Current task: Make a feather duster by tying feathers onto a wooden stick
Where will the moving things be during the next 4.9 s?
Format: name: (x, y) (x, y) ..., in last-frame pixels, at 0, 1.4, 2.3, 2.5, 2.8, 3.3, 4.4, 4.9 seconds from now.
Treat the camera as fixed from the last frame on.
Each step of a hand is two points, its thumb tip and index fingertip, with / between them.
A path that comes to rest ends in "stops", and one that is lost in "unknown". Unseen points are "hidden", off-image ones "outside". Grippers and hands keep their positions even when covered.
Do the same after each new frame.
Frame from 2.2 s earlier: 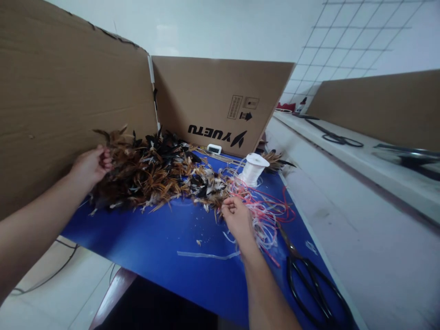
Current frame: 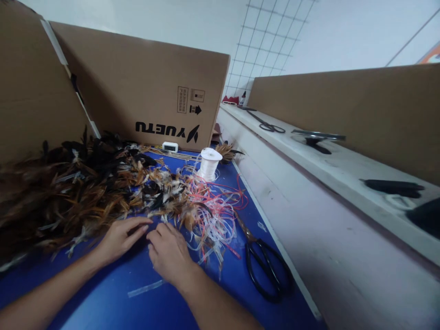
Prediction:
clear plastic strip: (150, 287) (174, 280) (186, 223) stops
left hand: (146, 228)/(152, 223) (132, 209)/(137, 204) (129, 219)/(138, 212) (129, 225)/(137, 222) (130, 233)/(144, 227) (136, 237)/(147, 217) (153, 272)/(164, 236) unknown
right hand: (150, 245)/(148, 239) outside/(112, 322) (145, 234)/(145, 227) (139, 264)/(150, 265) (142, 277)/(137, 273) (148, 258)/(155, 227) (118, 313)/(136, 237) (103, 298)/(116, 293)

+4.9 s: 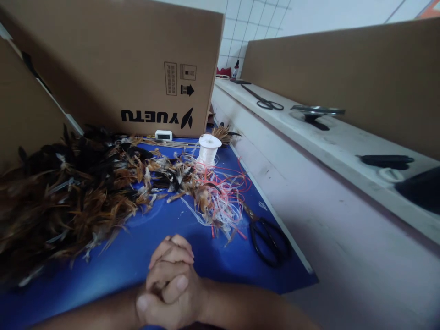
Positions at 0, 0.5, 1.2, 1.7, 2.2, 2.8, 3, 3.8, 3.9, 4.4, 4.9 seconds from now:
wooden stick: hidden hidden hidden hidden hidden hidden (162, 134) hidden hidden hidden (173, 143)
right hand: (133, 299)/(144, 291) (134, 301)/(141, 321) (152, 236)/(160, 240) (153, 240)/(159, 243) (154, 240)/(160, 242) (153, 239)/(160, 241) (153, 240)/(160, 241) (152, 241)/(161, 242) (152, 240)/(161, 240) stops

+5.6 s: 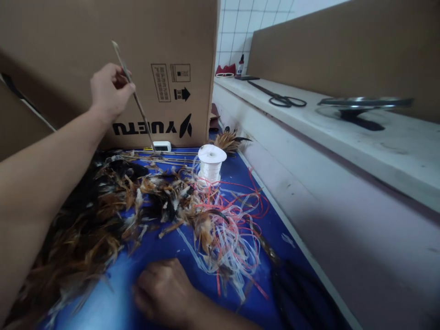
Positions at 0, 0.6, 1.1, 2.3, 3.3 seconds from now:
wooden stick: (135, 97) (112, 213) (89, 270) outside (127, 305)
left hand: (138, 86)/(126, 78) (89, 182)/(79, 176) (95, 284)/(104, 269) (108, 255)/(122, 244) (31, 213)/(34, 204)
right hand: (135, 294)/(147, 294) (171, 242)/(149, 250) (126, 313)/(123, 310) outside outside/(120, 328)

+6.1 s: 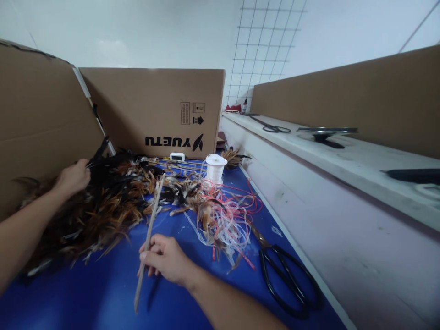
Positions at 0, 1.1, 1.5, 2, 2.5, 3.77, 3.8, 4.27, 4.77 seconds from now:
wooden stick: (148, 240) (148, 241) (156, 229) (148, 238) (140, 250) (149, 283) (149, 284) (151, 290) (153, 287)
bunch of broad black feathers: (95, 167) (70, 122) (130, 175) (135, 184) (139, 179) (137, 183) (138, 184) (153, 191) (157, 190)
left hand: (90, 169)/(88, 166) (82, 145)/(77, 148) (139, 194)/(134, 198) (146, 207)/(146, 206) (143, 208)/(146, 205) (149, 213)/(153, 211) (150, 215)/(155, 213) (160, 223)/(170, 222) (161, 226)/(162, 235)
right hand: (136, 257)/(142, 254) (137, 256)/(141, 253) (144, 255)/(145, 250) (139, 266)/(139, 262) (135, 277)/(134, 276) (149, 233)/(149, 236) (149, 231)/(149, 235) (152, 231)/(150, 240) (155, 229)/(150, 238)

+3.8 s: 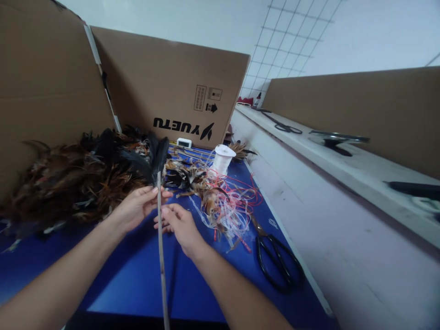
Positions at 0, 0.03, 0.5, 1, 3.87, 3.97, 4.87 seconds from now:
wooden stick: (161, 251) (161, 252) (165, 257) (166, 255) (173, 258) stops
bunch of broad black feathers: (151, 161) (153, 163) (168, 172) (172, 171) stops
bunch of black feathers with red tie: hidden hidden hidden hidden (122, 154) (125, 154) (131, 133)
left hand: (161, 192)/(164, 191) (162, 193)/(166, 192) (172, 201)/(180, 203) (173, 205)/(173, 213) (124, 159)/(113, 159) (125, 161)/(116, 161) (143, 157)/(137, 157)
right hand: (162, 209)/(160, 212) (163, 208)/(160, 212) (167, 207)/(163, 215) (170, 206)/(162, 214) (174, 204)/(167, 213) stops

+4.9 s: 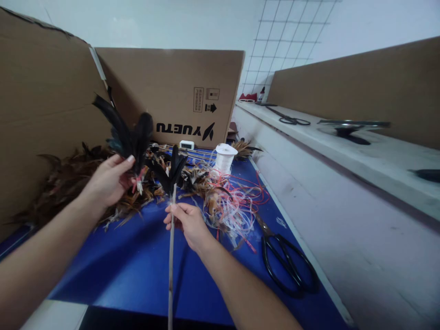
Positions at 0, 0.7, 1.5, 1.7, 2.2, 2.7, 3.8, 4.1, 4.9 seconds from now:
bunch of broad black feathers: (170, 171) (176, 173) (178, 175) (179, 175) (181, 176) (184, 173) (183, 174) (185, 173) (182, 178)
bunch of black feathers with red tie: (128, 139) (165, 165) (170, 168) (171, 169) (175, 169) (180, 168) (178, 167) (180, 166) (178, 173)
bunch of dark feathers with white tie: hidden hidden hidden hidden hidden hidden (97, 103) (151, 154) (173, 178)
left hand: (140, 161)/(135, 161) (171, 187)/(163, 185) (173, 189)/(164, 188) (173, 190)/(165, 189) (177, 193)/(179, 194) (150, 188)/(153, 191) (102, 139)/(107, 142) (156, 186)/(155, 188) (178, 204)/(176, 211)

